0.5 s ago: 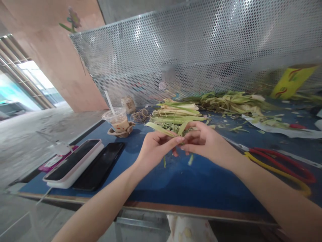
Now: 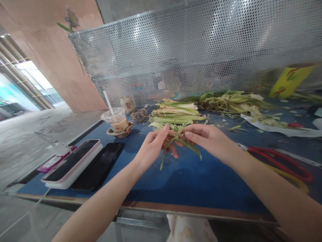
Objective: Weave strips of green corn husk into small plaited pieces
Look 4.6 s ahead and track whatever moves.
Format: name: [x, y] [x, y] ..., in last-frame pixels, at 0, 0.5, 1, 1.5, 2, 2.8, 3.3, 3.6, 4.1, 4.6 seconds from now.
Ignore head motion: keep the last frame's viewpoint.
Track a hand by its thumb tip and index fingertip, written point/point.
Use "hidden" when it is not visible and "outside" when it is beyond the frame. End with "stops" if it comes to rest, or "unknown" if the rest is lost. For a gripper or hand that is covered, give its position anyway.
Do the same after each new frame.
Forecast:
partly plaited green corn husk strips: [177, 137] [181, 139] [181, 140] [184, 135] [183, 142] [182, 139] [184, 136] [182, 138] [180, 140] [183, 143]
left hand: [175, 127]/[182, 142] [182, 136]/[184, 148] [187, 145]/[186, 144] [185, 142]/[185, 132] [186, 148]/[178, 125] [183, 136]/[182, 147] [179, 132]/[182, 139] [186, 141]/[186, 140] [182, 138]/[183, 145] [189, 145]/[188, 148]
right hand: [184, 136]/[181, 136] [189, 129]/[192, 134] [184, 136]/[183, 138] [185, 135]/[186, 131] [182, 144]/[182, 133] [179, 144]/[182, 135] [185, 133]/[182, 128] [183, 136]/[184, 128] [187, 140]/[186, 136] [183, 138]/[185, 141]

